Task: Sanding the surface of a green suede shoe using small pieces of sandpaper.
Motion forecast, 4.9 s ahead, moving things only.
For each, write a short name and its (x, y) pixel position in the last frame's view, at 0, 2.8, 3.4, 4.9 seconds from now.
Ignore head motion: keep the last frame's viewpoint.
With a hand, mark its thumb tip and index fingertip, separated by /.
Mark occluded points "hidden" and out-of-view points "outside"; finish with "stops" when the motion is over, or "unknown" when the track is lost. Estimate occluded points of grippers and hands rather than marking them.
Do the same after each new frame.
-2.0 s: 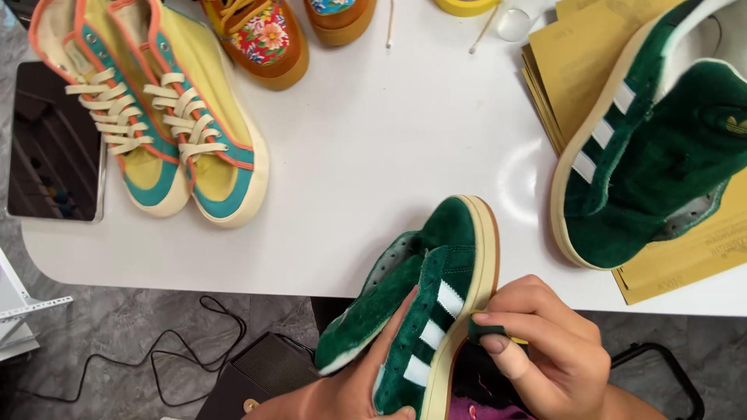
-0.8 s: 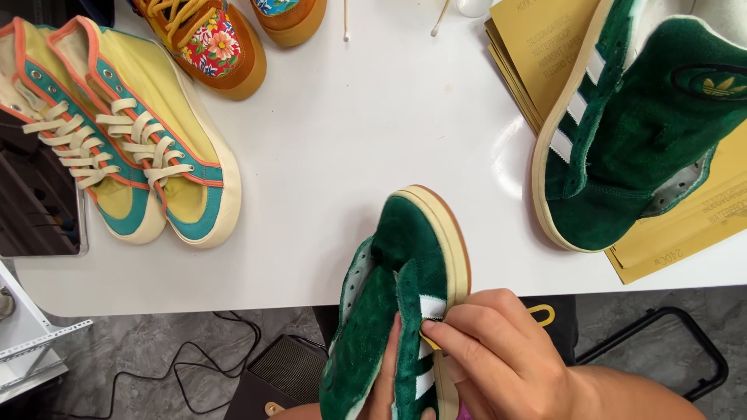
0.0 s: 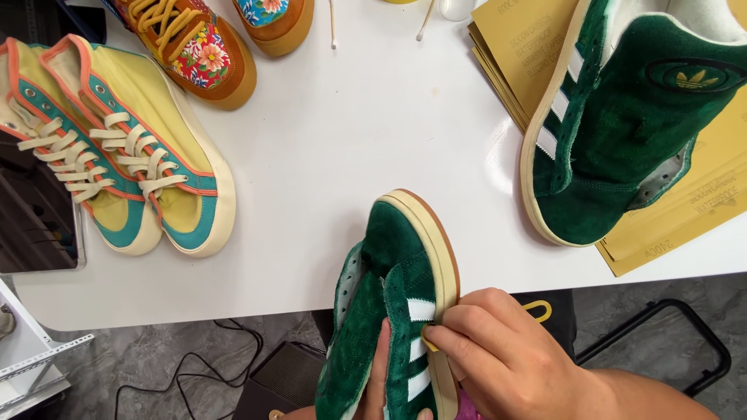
green suede shoe with white stripes: (393, 309) (389, 324) (379, 358) (371, 369)
small dark sandpaper piece: (428, 337) (439, 265) (446, 313) (442, 359)
left hand: (417, 398)/(380, 326) outside/(252, 397) (344, 304)/(359, 265) (340, 339)/(355, 288)
right hand: (446, 370)/(434, 325) (450, 266)/(429, 259) (460, 311)/(457, 300) (440, 368)/(456, 346)

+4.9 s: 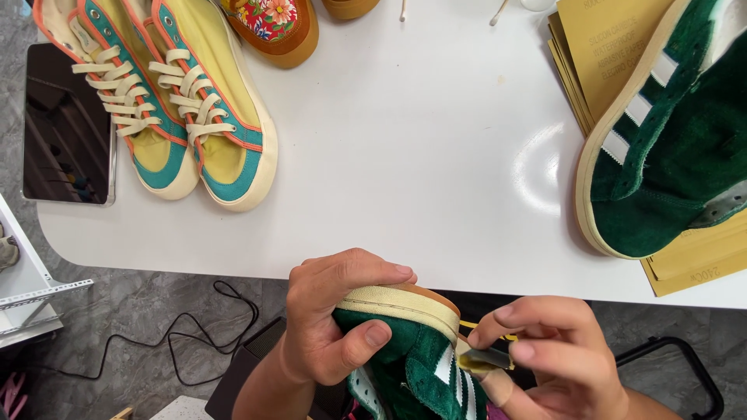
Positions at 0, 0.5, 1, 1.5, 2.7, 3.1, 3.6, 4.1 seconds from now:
small dark sandpaper piece: (484, 359) (459, 346) (454, 348) (449, 349) (443, 346) (438, 368) (436, 371) (450, 345)
left hand: (384, 323)/(403, 272) (394, 333)/(412, 276) (394, 327)/(412, 276) (391, 325)/(409, 277) (391, 333)/(409, 284) (394, 331)/(412, 283) (400, 334)/(418, 284) (394, 326)/(408, 281)
right hand: (480, 369)/(503, 348) (465, 360)/(474, 327) (463, 369)/(467, 345) (454, 376)/(458, 353) (450, 356)/(461, 337) (454, 378)/(458, 352) (451, 391)/(448, 373) (454, 383)/(456, 359)

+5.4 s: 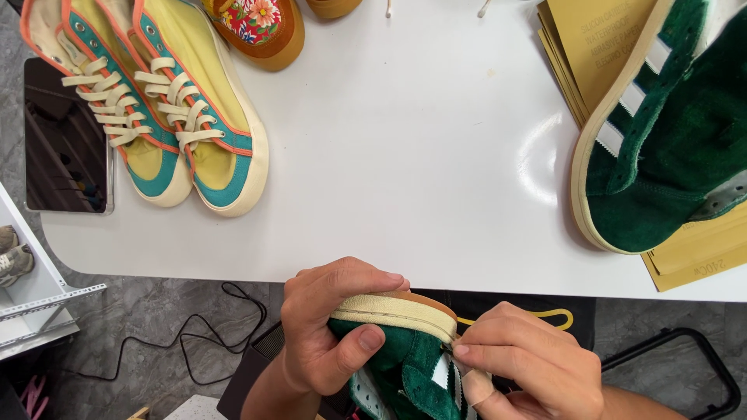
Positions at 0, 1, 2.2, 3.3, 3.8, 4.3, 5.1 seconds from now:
small dark sandpaper piece: (451, 349) (440, 354) (433, 389) (435, 363) (428, 383) (428, 378) (439, 365)
left hand: (377, 324)/(394, 275) (376, 328)/(395, 279) (348, 302)/(372, 267) (356, 301)/(379, 266) (356, 294)/(381, 266) (359, 291)/(383, 261) (365, 289)/(388, 262)
right hand: (458, 355)/(461, 339) (455, 382)/(452, 360) (448, 386)/(442, 373) (448, 390)/(442, 368) (445, 392)/(442, 375) (448, 395)/(444, 371) (454, 398)/(441, 368)

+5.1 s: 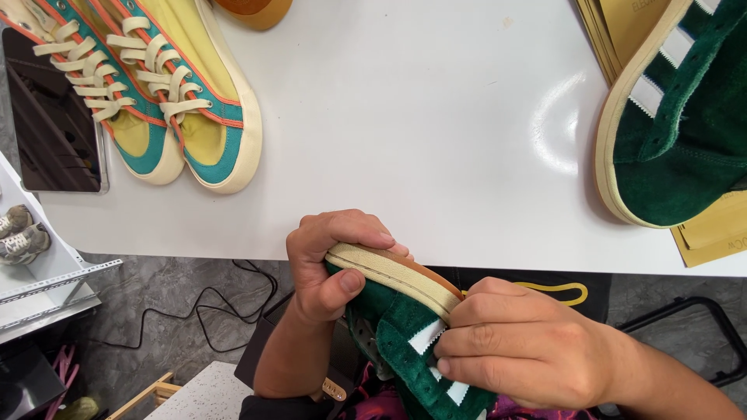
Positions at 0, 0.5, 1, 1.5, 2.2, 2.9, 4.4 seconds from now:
small dark sandpaper piece: (441, 354) (466, 340) (461, 336) (448, 345) (454, 346) (431, 360) (445, 331)
left hand: (361, 272)/(388, 241) (354, 279)/(380, 245) (356, 287)/(377, 250) (350, 286)/(373, 247) (350, 287)/(373, 249) (352, 284)/(373, 247) (334, 279)/(360, 241)
right hand: (458, 390)/(444, 358) (480, 365)/(473, 335) (467, 355)/(464, 335) (463, 357)/(463, 340) (458, 352)/(458, 336) (454, 384)/(445, 359) (449, 342)/(451, 327)

